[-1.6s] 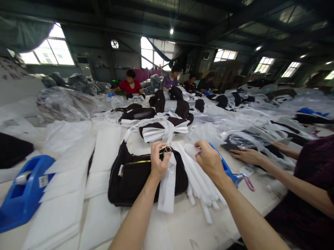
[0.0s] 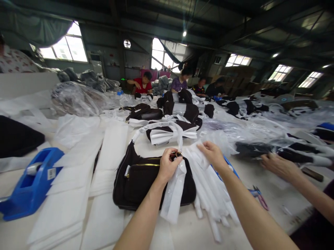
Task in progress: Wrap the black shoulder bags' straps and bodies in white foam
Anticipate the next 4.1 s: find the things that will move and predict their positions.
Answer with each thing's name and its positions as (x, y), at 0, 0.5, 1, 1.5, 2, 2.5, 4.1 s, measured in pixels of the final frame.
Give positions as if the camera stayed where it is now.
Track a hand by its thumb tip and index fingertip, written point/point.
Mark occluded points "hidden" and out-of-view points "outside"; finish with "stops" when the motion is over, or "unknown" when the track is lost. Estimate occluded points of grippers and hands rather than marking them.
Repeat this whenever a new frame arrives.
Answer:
white foam strip: (197, 151) (186, 144) (178, 145) (180, 147) (184, 147) (181, 146) (183, 152)
left hand: (180, 158)/(178, 153) (178, 155)/(178, 154) (177, 155)/(171, 149) (176, 153)/(173, 153) (180, 157)/(178, 146) (175, 152)/(171, 151) (176, 163)/(175, 163)
right hand: (196, 146)/(199, 148) (183, 136)/(184, 135) (177, 148)/(176, 144) (180, 149)/(178, 139) (184, 149)/(184, 147) (183, 148)/(185, 144) (183, 156)/(183, 150)

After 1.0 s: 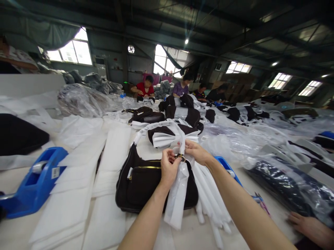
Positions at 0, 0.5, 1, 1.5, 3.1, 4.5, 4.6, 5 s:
black shoulder bag with gold zipper: (153, 184) (153, 184) (153, 183) (153, 182) (157, 181) stops
white foam strip: (181, 148) (183, 150) (187, 150) (184, 149) (186, 155) (188, 159) stops
left hand: (180, 158)/(173, 151) (179, 156)/(176, 156) (183, 160)/(181, 149) (178, 155)/(174, 153) (179, 166)/(178, 165) (184, 158)/(182, 163) (185, 159)/(183, 164) (187, 160)/(185, 162)
right hand: (180, 151)/(179, 147) (183, 151)/(181, 142) (187, 152)/(186, 150) (186, 151)/(188, 148) (185, 159)/(185, 153) (186, 162)/(187, 165) stops

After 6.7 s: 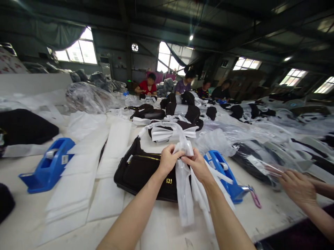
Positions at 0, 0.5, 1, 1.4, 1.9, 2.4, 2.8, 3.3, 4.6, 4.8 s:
black shoulder bag with gold zipper: (151, 175) (153, 173) (153, 174) (152, 172) (152, 171) (151, 171) (151, 170) (151, 170) stops
left hand: (183, 152)/(176, 155) (185, 160)/(183, 157) (186, 165)/(183, 153) (186, 164)/(181, 148) (186, 164)/(184, 153) (178, 150)/(178, 157) (183, 154)/(180, 154) (184, 155)/(187, 155) (182, 151)/(181, 156) (183, 154)/(183, 157)
right hand: (182, 157)/(186, 151) (185, 156)/(190, 152) (187, 152)/(185, 149) (189, 150)/(183, 151) (184, 156)/(181, 153) (185, 155)/(182, 163) (185, 155)/(181, 159) (186, 158)/(185, 152) (188, 158)/(184, 157) (189, 156)/(186, 161)

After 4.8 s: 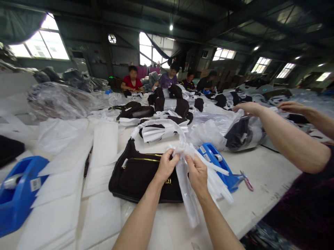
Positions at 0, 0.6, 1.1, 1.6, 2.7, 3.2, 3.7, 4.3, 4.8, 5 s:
left hand: (179, 155)/(179, 157) (176, 154)/(177, 156) (178, 154)/(180, 157) (177, 158)/(181, 158) (180, 161)/(184, 148) (176, 152)/(177, 143) (176, 151)/(176, 145) (182, 157)/(181, 158) stops
right hand: (186, 157)/(182, 162) (179, 156)/(178, 157) (179, 157)/(179, 158) (177, 157)/(181, 151) (180, 152)/(183, 151) (176, 150)/(182, 144) (179, 153)/(181, 154) (181, 154)/(182, 149) (180, 156)/(175, 148) (178, 154)/(174, 148)

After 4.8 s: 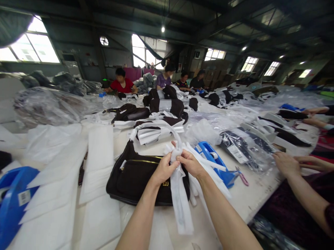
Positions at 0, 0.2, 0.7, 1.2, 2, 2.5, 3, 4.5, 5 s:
black shoulder bag with gold zipper: (145, 178) (142, 178) (142, 177) (142, 177) (144, 178) (143, 179) (141, 181) (152, 180) (150, 183)
white foam strip: (176, 155) (174, 152) (175, 155) (175, 155) (181, 155) (170, 150) (182, 156) (161, 155) (165, 153)
piece of clear tape: hidden hidden hidden hidden (239, 186) (198, 162) (195, 161) (163, 152) (166, 154)
left hand: (178, 161)/(179, 157) (177, 159)/(178, 156) (177, 159)/(175, 161) (177, 160)/(176, 160) (178, 163)/(179, 163) (173, 158)/(172, 158) (178, 163)/(180, 162) (164, 163)/(166, 162) (170, 161)/(173, 160)
right hand: (176, 156)/(171, 149) (174, 155)/(170, 149) (226, 153)/(225, 155) (223, 160)/(226, 166) (235, 184)/(242, 194) (198, 163)/(201, 170) (195, 160)/(205, 168) (162, 151)/(163, 143) (168, 154)/(165, 156)

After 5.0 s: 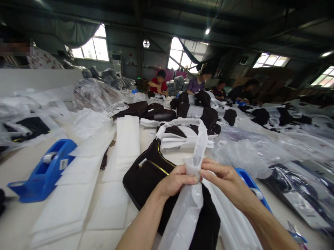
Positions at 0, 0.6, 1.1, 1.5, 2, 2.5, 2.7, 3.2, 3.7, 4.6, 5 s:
black shoulder bag with gold zipper: (168, 198) (164, 194) (162, 187) (164, 188) (162, 188) (166, 197) stops
white foam strip: (193, 169) (201, 167) (206, 175) (206, 176) (203, 173) (196, 166) (196, 166) (196, 166) (198, 165) (203, 168) (204, 171)
piece of clear tape: hidden hidden hidden hidden (305, 237) (248, 202) (224, 187) (199, 171) (199, 169) hidden hidden
left hand: (199, 182)/(200, 180) (203, 185)/(206, 176) (210, 183)/(206, 182) (211, 184)/(207, 182) (211, 182)/(208, 178) (203, 177)/(201, 172) (203, 176)/(201, 171) (203, 178)/(204, 169) (201, 173)/(203, 168) (203, 175)/(199, 155) (205, 177)/(199, 155)
right hand: (198, 173)/(192, 172) (190, 184)/(194, 180) (277, 192)/(276, 201) (273, 201)/(272, 215) (308, 238)/outside unknown

